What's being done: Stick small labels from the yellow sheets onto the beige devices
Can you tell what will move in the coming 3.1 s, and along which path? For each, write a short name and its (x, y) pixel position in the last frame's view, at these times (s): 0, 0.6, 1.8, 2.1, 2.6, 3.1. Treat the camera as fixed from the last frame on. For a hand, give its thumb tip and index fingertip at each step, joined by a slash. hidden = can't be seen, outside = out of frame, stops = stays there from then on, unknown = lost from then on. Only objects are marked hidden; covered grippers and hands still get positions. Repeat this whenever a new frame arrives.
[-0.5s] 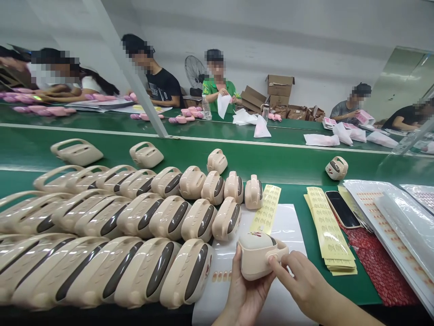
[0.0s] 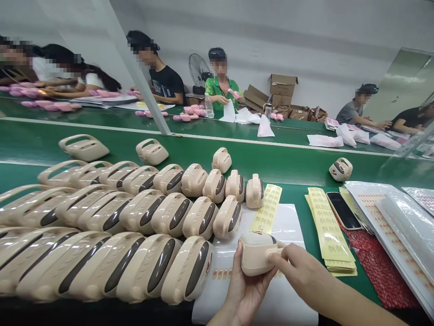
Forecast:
beige device with handle: (260, 253) (260, 254) (266, 272) stops
left hand: (245, 240)/(263, 238) (242, 243)/(265, 239) (262, 290)/(260, 260) (262, 291)/(260, 260) (260, 292)/(261, 261) (259, 294)/(261, 263)
right hand: (284, 264)/(268, 258) (290, 255)/(285, 253) (269, 269)/(273, 264) (268, 265)/(275, 267) (274, 270)/(271, 274) (265, 285)/(258, 238)

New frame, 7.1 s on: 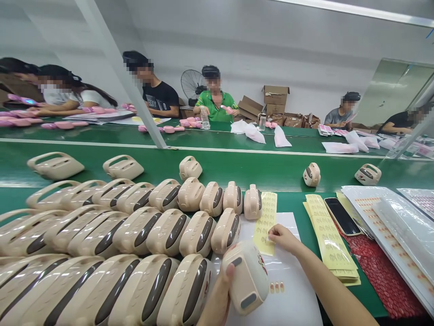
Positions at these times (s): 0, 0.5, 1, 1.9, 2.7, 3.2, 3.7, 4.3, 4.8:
beige device with handle: (245, 276) (247, 271) (249, 268) (256, 269) (254, 268) (232, 288) (238, 282) (244, 276) (250, 273)
left hand: (227, 261)/(237, 245) (236, 251)/(239, 239) (238, 248)/(242, 237) (248, 248)/(248, 237) (245, 249)/(247, 239) (200, 293)/(220, 280) unknown
right hand: (271, 236)/(272, 238) (269, 235)/(268, 236) (267, 237)/(271, 236) (259, 262)/(261, 263) (266, 241)/(267, 245) (275, 230)/(272, 228) (287, 287)/(279, 291) (283, 285)/(283, 284) (270, 271)/(272, 280)

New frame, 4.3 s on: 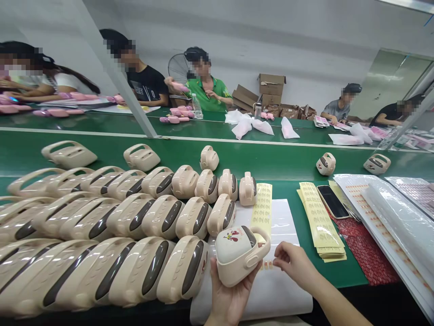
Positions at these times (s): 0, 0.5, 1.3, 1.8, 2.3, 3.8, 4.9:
beige device with handle: (239, 254) (244, 250) (244, 249) (245, 248) (247, 250) (249, 261) (251, 264)
left hand: (211, 258)/(234, 240) (227, 253)/(242, 236) (231, 252)/(240, 236) (228, 250)/(244, 237) (230, 249)/(247, 236) (249, 280)/(242, 245) (254, 278)/(248, 249)
right hand: (275, 263)/(276, 262) (263, 249)/(265, 257) (262, 248)/(266, 257) (263, 250)/(260, 252) (258, 248)/(262, 225) (262, 244)/(265, 246) (253, 257)/(254, 236)

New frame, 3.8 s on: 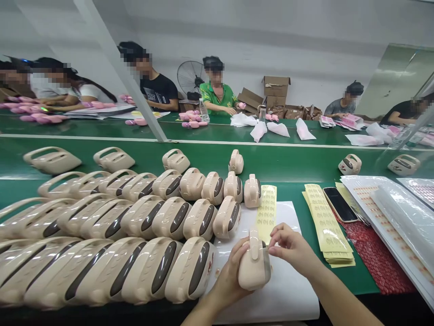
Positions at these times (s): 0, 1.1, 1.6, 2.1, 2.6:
left hand: (254, 283)/(247, 248) (259, 281)/(253, 252) (259, 280)/(256, 255) (258, 277)/(264, 260) (268, 301)/(256, 248)
right hand: (267, 248)/(270, 250) (258, 260)/(259, 239) (265, 242)/(259, 232) (268, 266)/(263, 232) (270, 245)/(266, 230)

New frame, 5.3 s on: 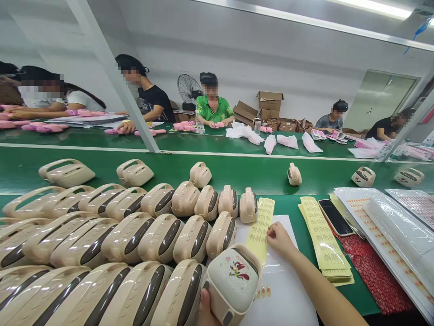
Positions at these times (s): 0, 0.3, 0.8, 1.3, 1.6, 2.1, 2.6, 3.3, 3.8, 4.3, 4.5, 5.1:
beige device with handle: (233, 283) (236, 277) (245, 268) (253, 269) (254, 270) (255, 270) (241, 283) (219, 294) (227, 295) (243, 277) (245, 276) (248, 274)
left hand: (203, 289)/(226, 265) (212, 271)/(231, 259) (234, 248)/(238, 242) (244, 249)/(245, 237) (247, 248)/(247, 237) (247, 249)/(248, 237) (219, 262)/(245, 258) (168, 321)/(207, 274) (197, 304)/(216, 277) (225, 274)/(245, 255) (226, 273)/(244, 255) (230, 272)/(245, 256)
right hand: (270, 237)/(269, 238) (269, 237)/(268, 237) (268, 235)/(270, 234) (256, 261)/(258, 261) (258, 260)/(259, 261) (257, 260)/(260, 259) (266, 233)/(268, 236) (275, 292)/(268, 299) (276, 288)/(270, 291) (262, 275)/(268, 270) (264, 273)/(270, 270) (266, 272)/(261, 279)

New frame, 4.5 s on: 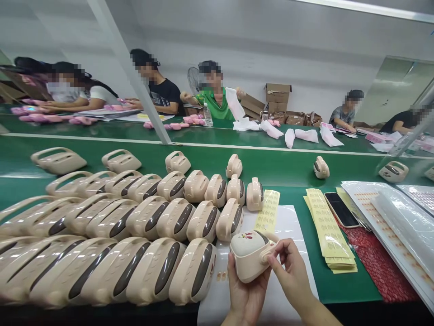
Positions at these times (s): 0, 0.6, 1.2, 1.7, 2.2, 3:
beige device with handle: (251, 254) (253, 253) (253, 259) (229, 269) (240, 276) (259, 279)
left hand: (233, 253)/(250, 238) (237, 253)/(251, 240) (240, 256)/(250, 241) (202, 288)/(214, 259) (232, 302)/(212, 261) (262, 301)/(255, 260)
right hand: (269, 256)/(274, 254) (271, 255)/(266, 261) (267, 259)/(266, 248) (272, 281)/(265, 274) (273, 272)/(269, 272) (263, 269)/(264, 269)

